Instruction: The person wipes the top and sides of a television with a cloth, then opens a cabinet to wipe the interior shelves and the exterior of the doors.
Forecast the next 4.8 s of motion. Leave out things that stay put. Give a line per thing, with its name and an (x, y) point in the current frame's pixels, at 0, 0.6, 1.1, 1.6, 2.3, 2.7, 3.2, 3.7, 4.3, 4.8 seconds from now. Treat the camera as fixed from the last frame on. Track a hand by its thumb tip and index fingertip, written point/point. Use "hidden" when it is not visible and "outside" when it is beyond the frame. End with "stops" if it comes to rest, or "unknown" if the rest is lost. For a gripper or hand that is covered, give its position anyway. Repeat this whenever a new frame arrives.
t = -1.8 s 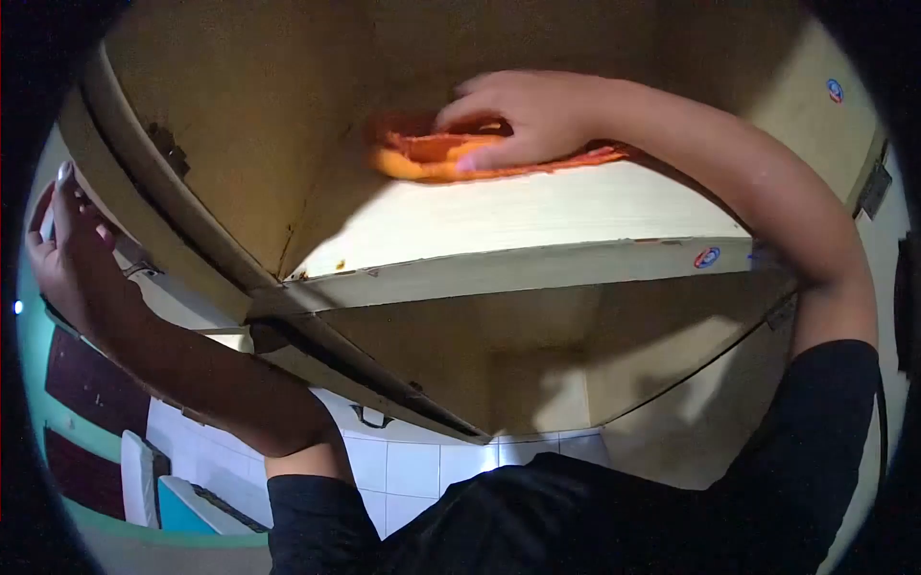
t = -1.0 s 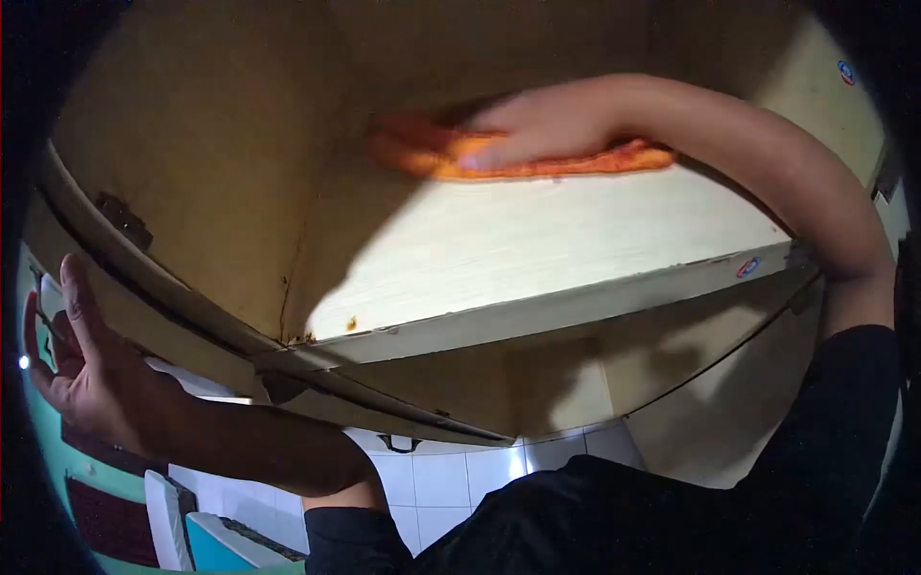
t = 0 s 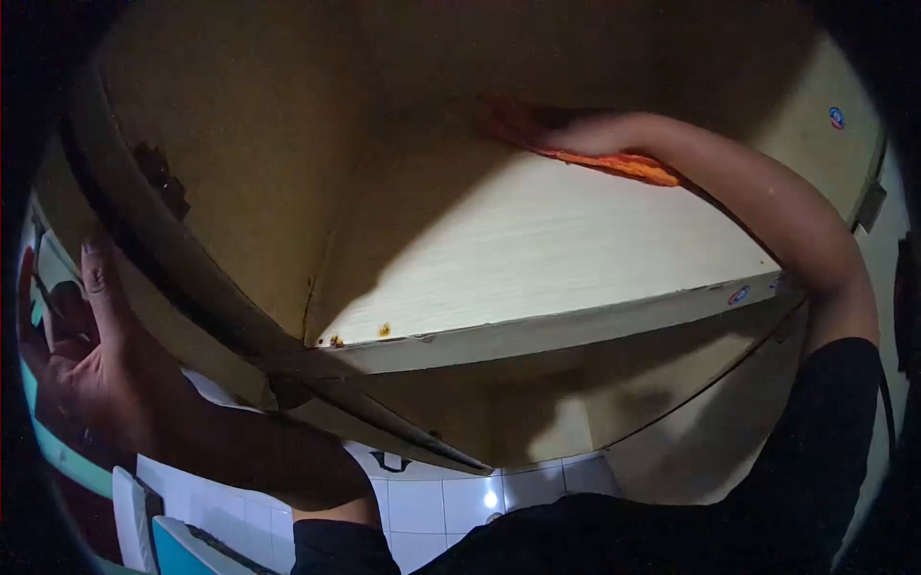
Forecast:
orange cleaning cloth: (576, 149) (644, 186) (692, 201) (755, 191) (745, 175) (591, 207) (721, 167) (437, 242) (780, 149) hidden
left hand: (95, 239)/(58, 251) (97, 235)/(83, 252) unknown
right hand: (512, 150)/(514, 139) (652, 206)/(635, 151) (703, 214)/(694, 167) (741, 177)/(734, 156) (721, 158)/(710, 163) (600, 223)/(587, 167) (664, 118)/(649, 118) (422, 271)/(446, 240) (793, 83)/(782, 104) unknown

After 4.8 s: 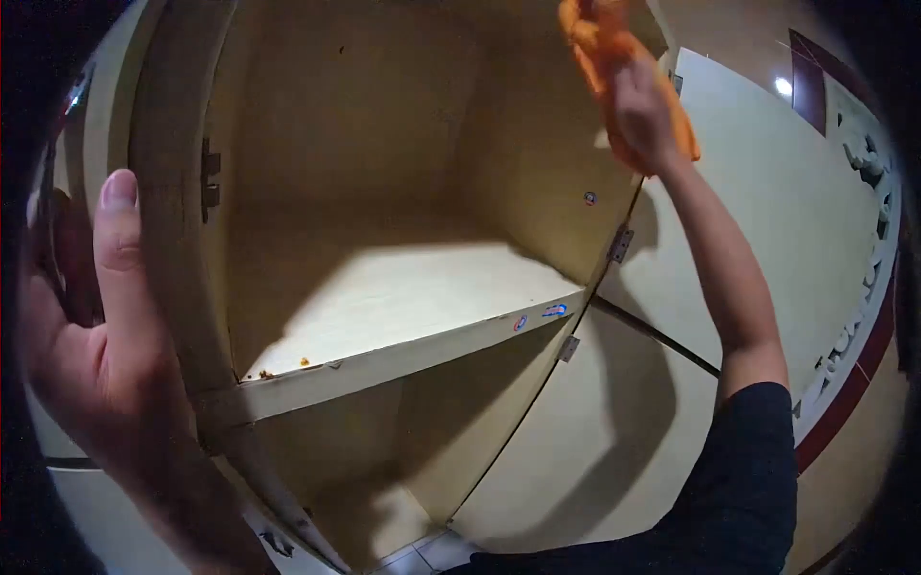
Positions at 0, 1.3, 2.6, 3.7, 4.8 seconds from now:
orange cleaning cloth: (619, 79) (577, 67) (564, 122) (613, 143) (594, 118)
right hand: (620, 68)/(613, 61) (563, 55)/(564, 44) (540, 127)/(541, 106) (614, 145)/(609, 121) (591, 128)/(597, 119)

